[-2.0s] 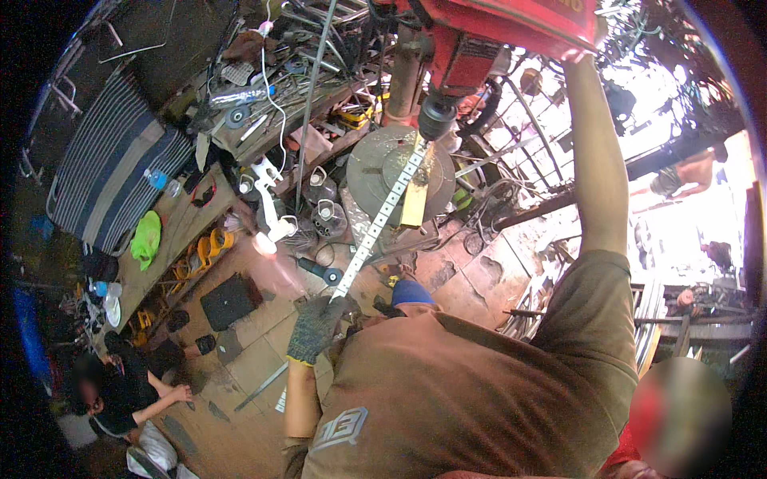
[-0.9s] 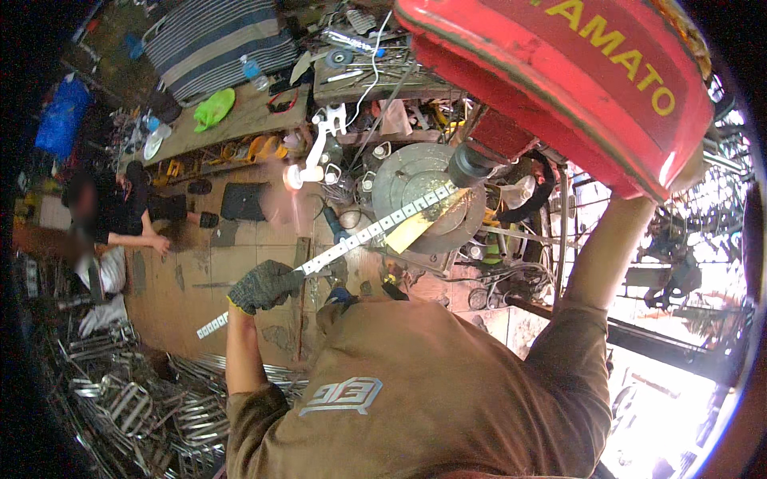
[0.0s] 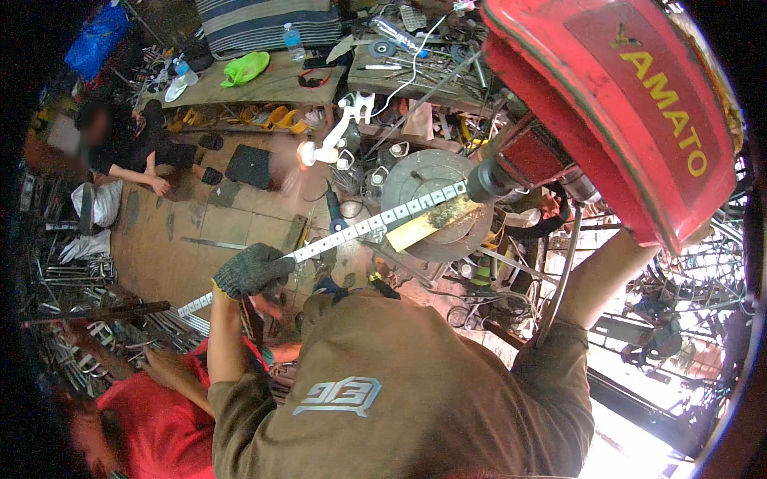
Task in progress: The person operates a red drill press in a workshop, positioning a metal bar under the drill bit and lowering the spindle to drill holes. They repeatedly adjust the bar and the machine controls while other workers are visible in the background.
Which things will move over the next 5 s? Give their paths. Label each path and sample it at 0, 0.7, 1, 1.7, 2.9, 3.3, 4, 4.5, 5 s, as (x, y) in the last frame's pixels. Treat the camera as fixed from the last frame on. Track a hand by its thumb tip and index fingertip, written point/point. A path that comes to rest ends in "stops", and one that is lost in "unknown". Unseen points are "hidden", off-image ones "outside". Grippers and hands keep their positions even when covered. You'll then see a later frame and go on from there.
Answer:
perforated metal bar with white markers: (336, 239) (345, 241) (346, 249) (344, 247) (326, 247) (307, 215) (324, 163) (334, 160) (318, 169)
drill press feed handle: hidden (715, 218) (715, 221) (709, 238) (633, 263) (679, 206) (665, 194) (668, 189) (667, 200)
left hand: (292, 266)/(280, 276) (284, 286)/(288, 274) (297, 279)/(289, 278) (299, 267)/(289, 285) (310, 265)/(305, 269) (287, 227)/(279, 229) (254, 173)/(278, 172) (261, 169)/(283, 162) (261, 182)/(283, 170)
right hand: (695, 156)/(690, 141) (697, 164)/(706, 162) (698, 160)/(706, 158) (692, 177)/(697, 172) (676, 293)/(664, 292) (735, 208)/(738, 224) (732, 209)/(738, 216) (730, 208)/(738, 227) (731, 216)/(734, 221)

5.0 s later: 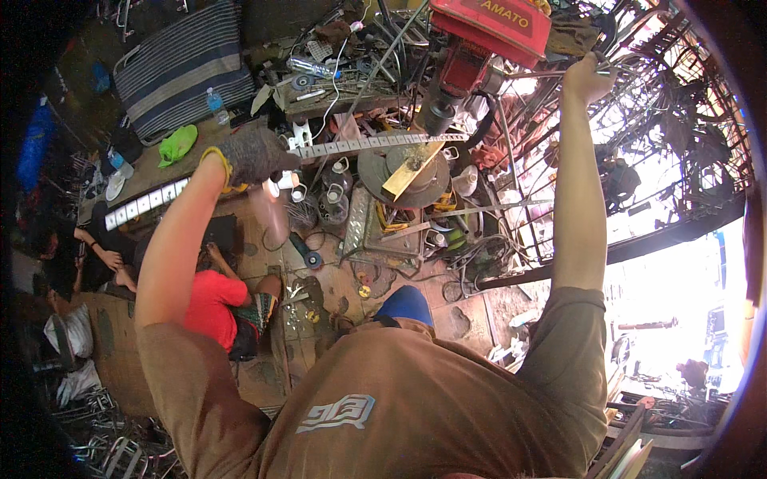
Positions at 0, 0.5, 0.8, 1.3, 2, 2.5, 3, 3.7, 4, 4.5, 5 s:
perforated metal bar with white markers: (318, 151) (326, 194) (335, 216) (361, 234) (355, 204) (331, 174) (331, 175) (318, 134) (322, 156) (338, 194) (352, 219)
drill press feed handle: (549, 74) (548, 75) (568, 75) (579, 75) (569, 74) (539, 70) (533, 68) (536, 65) (535, 68) (539, 67) (542, 71)
left hand: (271, 178)/(288, 162) (310, 218)/(296, 217) (329, 234)/(318, 231) (354, 255)/(345, 258) (321, 249)/(325, 244) (293, 200)/(278, 218) (295, 196)/(285, 211) (263, 148)/(267, 140) (281, 173)/(270, 171) (311, 219)/(302, 217) (341, 243)/(331, 243)
right hand: (590, 53)/(598, 57) (592, 51)/(600, 59) (591, 58)/(600, 63) (594, 55)/(606, 64) (580, 54)/(587, 64) (579, 46)/(589, 48) (576, 44)/(586, 46) (577, 43)/(581, 44) (575, 42)/(582, 43) (575, 44)/(581, 46) (580, 47)/(586, 50)

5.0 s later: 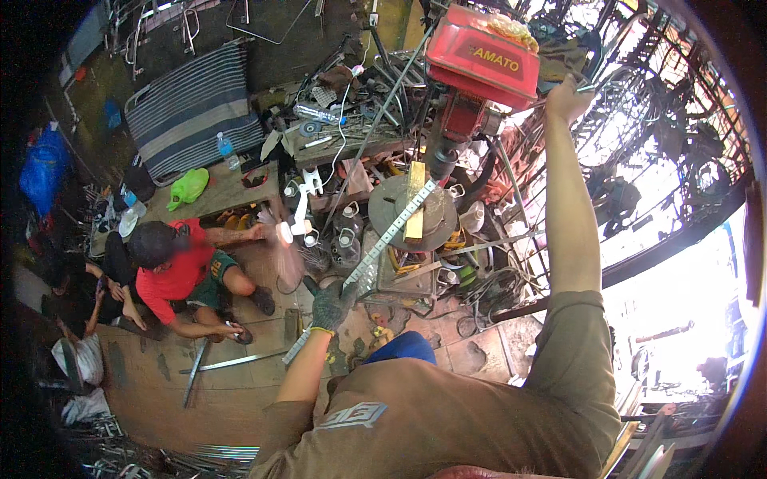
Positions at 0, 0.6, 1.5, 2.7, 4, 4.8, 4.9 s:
perforated metal bar with white markers: (366, 263) (372, 271) (326, 218) (334, 169) (374, 261) (348, 248) (338, 233)
left hand: (356, 287)/(345, 287) (365, 298)/(356, 298) (306, 246)/(302, 249) (312, 178)/(300, 188) (359, 291)/(348, 287) (333, 282)/(332, 272) (316, 265)/(317, 256)
right hand: (569, 74)/(575, 75) (569, 72)/(579, 78) (564, 72)/(574, 80) (551, 76)/(564, 81) (512, 81)/(528, 81) stops

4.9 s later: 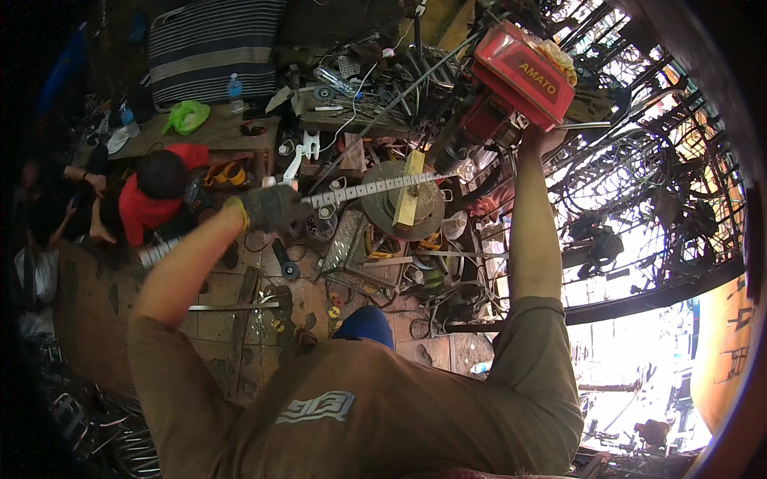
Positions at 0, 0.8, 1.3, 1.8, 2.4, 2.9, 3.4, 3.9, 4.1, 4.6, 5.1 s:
perforated metal bar with white markers: (328, 198) (349, 118) (334, 142) (337, 228) (356, 249) (346, 241) (344, 238) (322, 202) (319, 178) (342, 141) (350, 131)
left hand: (297, 224)/(300, 216) (318, 109)/(308, 112) (309, 148)/(292, 141) (320, 245)/(310, 241) (342, 269)/(333, 270) (335, 257)/(325, 251) (333, 255)/(326, 249) (301, 209)/(296, 203) (279, 200)/(287, 195) (303, 143)/(295, 137) (313, 124)/(305, 125)

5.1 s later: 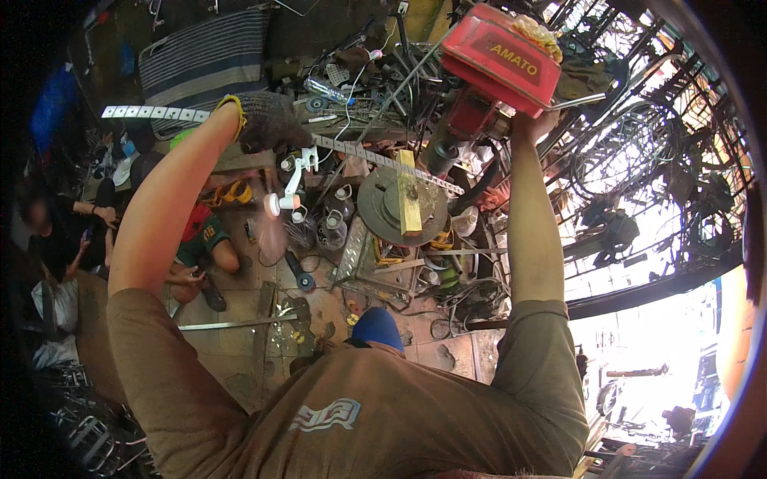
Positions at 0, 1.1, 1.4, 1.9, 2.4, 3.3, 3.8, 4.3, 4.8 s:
perforated metal bar with white markers: (332, 144) (310, 194) (322, 230) (380, 260) (369, 254) (333, 224) (359, 261) (354, 260) (327, 212)
drill press feed handle: (545, 109) (548, 117) (547, 121) (553, 123) (550, 116) (535, 109) (519, 129) (536, 123) (534, 119)
left hand: (293, 143)/(286, 145) (293, 206)/(276, 202) (311, 247)/(297, 242) (366, 294)/(364, 294) (349, 286)/(348, 294) (310, 257)/(295, 257) (352, 293)/(338, 292) (344, 296)/(335, 294) (287, 241)/(287, 244)
right hand: (529, 86)/(542, 90) (539, 97)/(546, 90) (537, 98)/(549, 90) (541, 102)/(552, 96) (534, 96)/(538, 96) (526, 97)/(523, 91) (538, 95)/(535, 95) stops

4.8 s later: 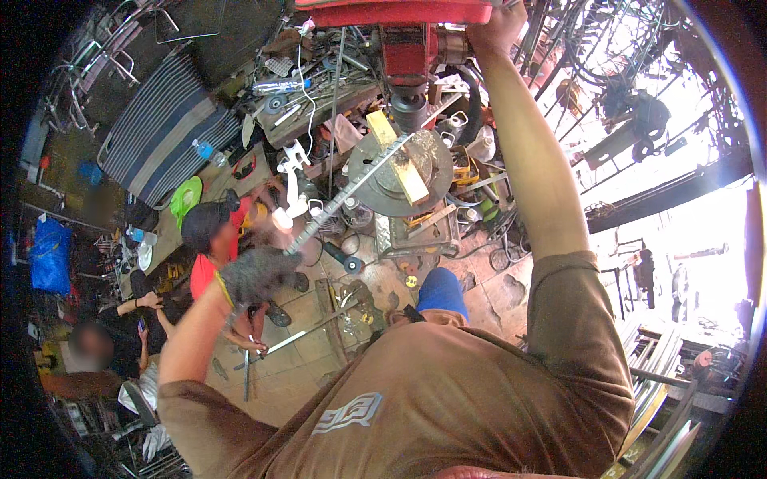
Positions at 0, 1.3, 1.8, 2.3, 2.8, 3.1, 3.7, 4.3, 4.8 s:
perforated metal bar with white markers: (321, 219) (294, 183) (362, 238) (389, 230) (391, 235) (367, 232) (298, 167) (318, 205) (388, 236)
drill press feed handle: (497, 18) (510, 20) (518, 22) (518, 24) (509, 19) (511, 12) (514, 4) (507, 8) (511, 9)
left hand: (295, 268)/(298, 268) (274, 209)/(258, 202) (358, 268)/(347, 268) (387, 262)/(384, 267) (385, 270)/(391, 282) (356, 268)/(359, 281) (255, 207)/(254, 200) (299, 238)/(283, 239) (380, 279)/(384, 287)

